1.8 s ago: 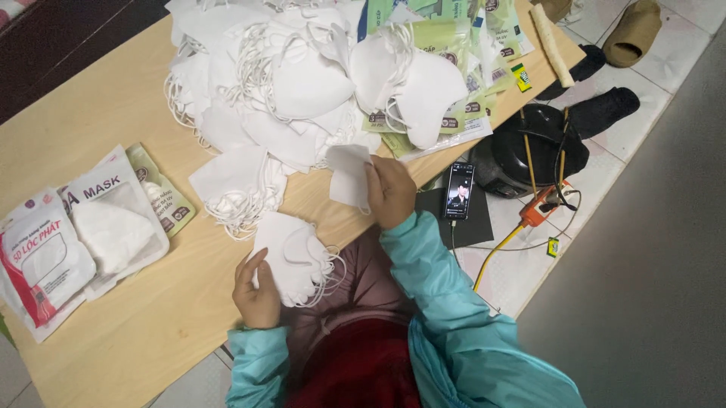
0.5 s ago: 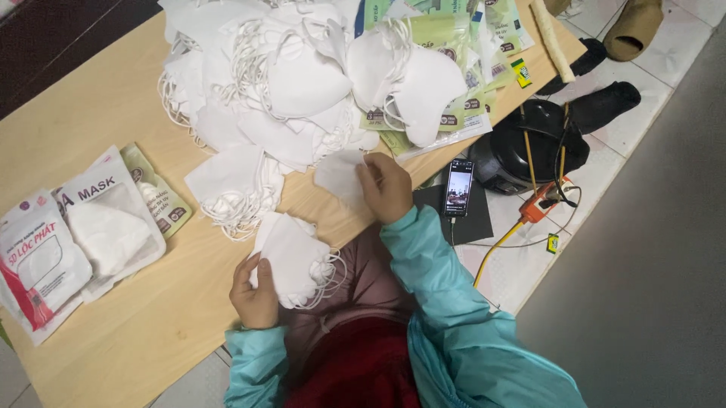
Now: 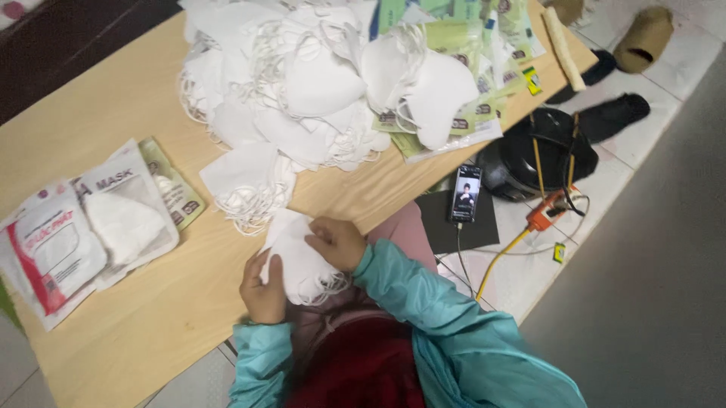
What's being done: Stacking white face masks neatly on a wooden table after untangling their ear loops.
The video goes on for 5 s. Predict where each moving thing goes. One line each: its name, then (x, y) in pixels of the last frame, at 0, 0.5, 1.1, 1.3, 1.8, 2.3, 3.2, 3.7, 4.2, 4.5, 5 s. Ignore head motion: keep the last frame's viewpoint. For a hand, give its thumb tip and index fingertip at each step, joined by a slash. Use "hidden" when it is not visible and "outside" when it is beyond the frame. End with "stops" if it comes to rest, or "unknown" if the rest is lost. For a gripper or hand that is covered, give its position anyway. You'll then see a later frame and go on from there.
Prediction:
stack of white face masks: (299, 261) (288, 271) (286, 280) (288, 282) (292, 254) (291, 226) (280, 225) (288, 223) (286, 210) (282, 212) (258, 235)
bundle of white face masks: (246, 184) (246, 184) (241, 177) (256, 190) (353, 164) stops
left hand: (276, 259)/(271, 252) (258, 269)/(253, 263) (256, 276)/(254, 270) (256, 276)/(254, 269) (262, 249)/(257, 245) (263, 221)/(252, 215) (258, 226)/(260, 223) (258, 223)/(261, 222) (253, 202)/(253, 199) (245, 222)/(221, 206) (238, 241)/(231, 228)
right hand: (307, 238)/(311, 228) (258, 215)/(256, 186) (271, 192)/(232, 173) (295, 228)/(257, 186) (371, 216)/(345, 164) (357, 176)/(355, 165) (296, 227)/(286, 216) (362, 182)/(361, 173) (340, 192)/(340, 175) (342, 170)/(339, 156) (273, 253)/(268, 241)

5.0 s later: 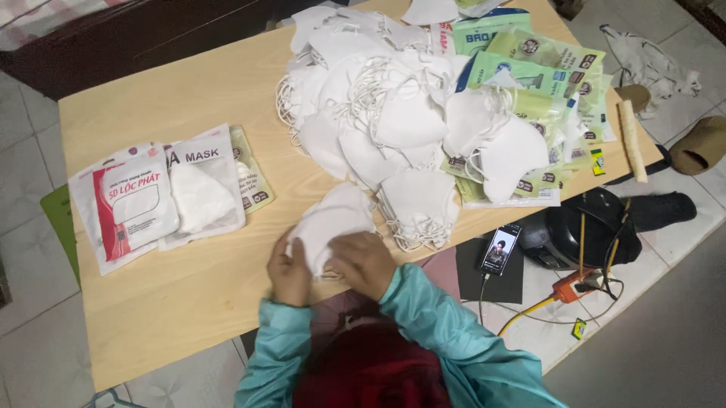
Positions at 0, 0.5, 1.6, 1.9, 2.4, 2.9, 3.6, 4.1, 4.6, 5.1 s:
stack of white face masks: (318, 240) (294, 246) (258, 252) (268, 251) (273, 253) (265, 259) (269, 256) (248, 258) (272, 254) (276, 258)
small stack of white face masks: (338, 220) (342, 214) (340, 215) (339, 218) (347, 206) (339, 217) (345, 215) (334, 216) (327, 213) (409, 178)
left hand: (296, 240)/(292, 226) (260, 256)/(258, 241) (231, 262)/(216, 254) (243, 263)/(243, 249) (250, 260)/(256, 251) (248, 266)/(225, 255) (254, 268)/(253, 256) (219, 271)/(226, 272) (244, 261)/(245, 252) (250, 265)/(238, 256)
right hand: (331, 261)/(328, 248) (345, 223)/(348, 220) (339, 243)/(337, 221) (349, 233)/(346, 225) (323, 240)/(317, 233) (344, 235)/(341, 214) (310, 252)/(307, 238) (319, 262)/(327, 215) (351, 235)/(339, 205) (383, 219)/(402, 183)

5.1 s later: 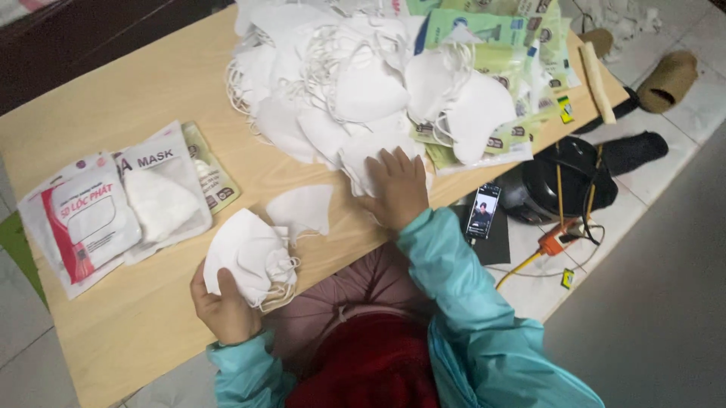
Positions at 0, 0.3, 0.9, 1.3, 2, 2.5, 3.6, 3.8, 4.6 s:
stack of white face masks: (250, 257) (233, 269) (272, 259) (307, 220) (307, 221) (306, 217) (312, 221) stops
single white face mask: (302, 210) (294, 208) (287, 224) (308, 212) hidden hidden hidden hidden hidden
left hand: (222, 269)/(209, 262) (207, 283)/(200, 275) (221, 263)/(241, 251) (286, 225)/(263, 206) (276, 226)/(295, 219) (285, 225)/(285, 223) (289, 222)/(286, 220) (286, 223)/(282, 220) (276, 240)/(280, 231)
right hand: (356, 202)/(370, 162) (298, 237)/(292, 215) (304, 232)/(295, 226) (347, 211)/(349, 199) (339, 223)/(336, 207) (336, 235)/(334, 223) (318, 253)/(313, 246) (349, 225)/(343, 211) (316, 257)/(306, 248)

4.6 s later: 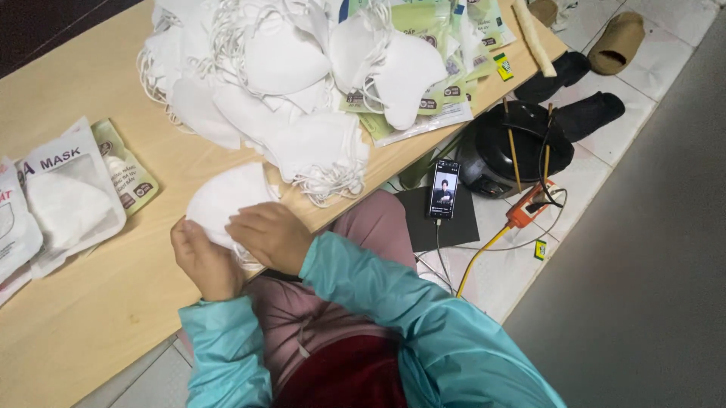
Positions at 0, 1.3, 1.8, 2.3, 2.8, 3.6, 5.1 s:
stack of white face masks: (233, 206) (248, 210) (246, 216) (240, 212) (248, 213) (233, 216) (252, 216)
left hand: (190, 225)/(196, 215) (220, 220)/(220, 207) (215, 216)/(219, 207) (224, 217)/(220, 211) (223, 219)/(217, 208) (200, 216)/(209, 209) (217, 218)/(217, 215)
right hand: (236, 239)/(225, 230) (303, 174)/(298, 160) (280, 178)/(278, 176) (260, 223)/(250, 211) (294, 176)/(288, 165) (261, 225)/(240, 211) (297, 217)/(307, 187)

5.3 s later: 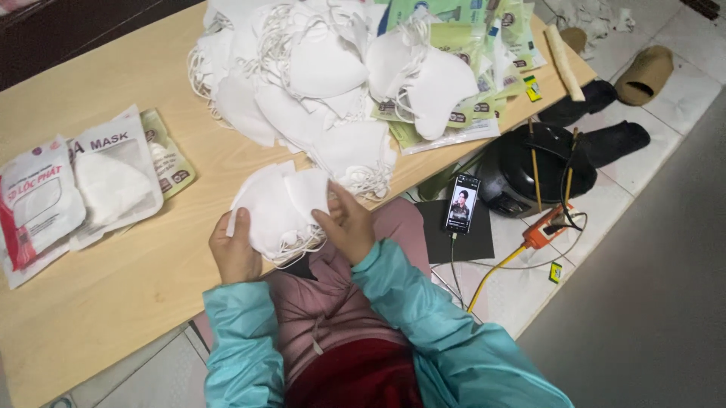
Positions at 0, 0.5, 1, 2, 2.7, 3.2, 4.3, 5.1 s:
stack of white face masks: (278, 209) (270, 209) (260, 209) (226, 214) (278, 209) (276, 206) (268, 210) (258, 222)
small stack of white face masks: hidden hidden hidden (279, 183) (327, 154) (323, 151) hidden hidden
left hand: (244, 209)/(246, 210) (219, 208)/(237, 203) (234, 211)/(231, 207) (207, 218)/(199, 212) (261, 217)/(259, 207) (257, 218)/(256, 207) (245, 217)/(208, 203) (215, 217)/(243, 207)
right hand: (318, 213)/(332, 183) (303, 200)/(306, 191) (295, 207)/(301, 191) (284, 192)/(296, 149) (332, 155)/(337, 127) (339, 146)/(341, 145) (314, 185)/(312, 176) (281, 215)/(275, 202)

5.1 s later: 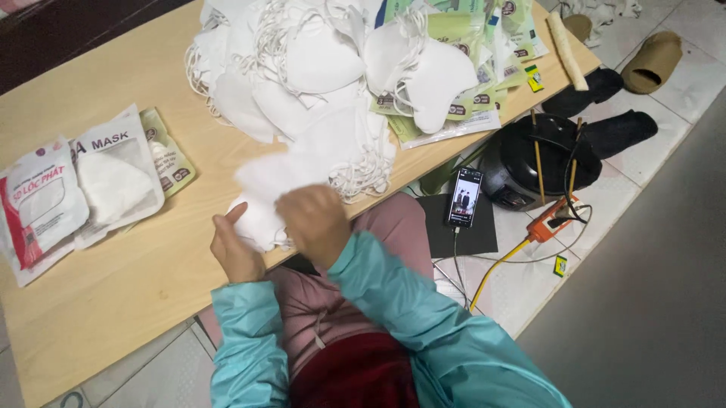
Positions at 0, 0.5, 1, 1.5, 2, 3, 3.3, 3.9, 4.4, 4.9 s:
stack of white face masks: (259, 221) (269, 212) (275, 212) (273, 209) (279, 213) (274, 213) (274, 213) (269, 213) (277, 215) (280, 215)
left hand: (216, 217)/(243, 206) (248, 216)/(217, 203) (246, 215)/(242, 205) (243, 213)/(242, 206) (243, 213)/(237, 205) (243, 215)/(239, 208) (243, 215)/(237, 207) (226, 219)/(244, 210) (244, 214)/(246, 212) (246, 214)/(249, 212)
right hand: (280, 214)/(274, 201) (296, 194)/(296, 181) (323, 168)/(322, 161) (266, 247)/(267, 240) (316, 180)/(317, 169) (298, 191)/(296, 177) (328, 173)/(326, 162) (273, 235)/(267, 225) (321, 179)/(318, 157) (330, 170)/(331, 149)

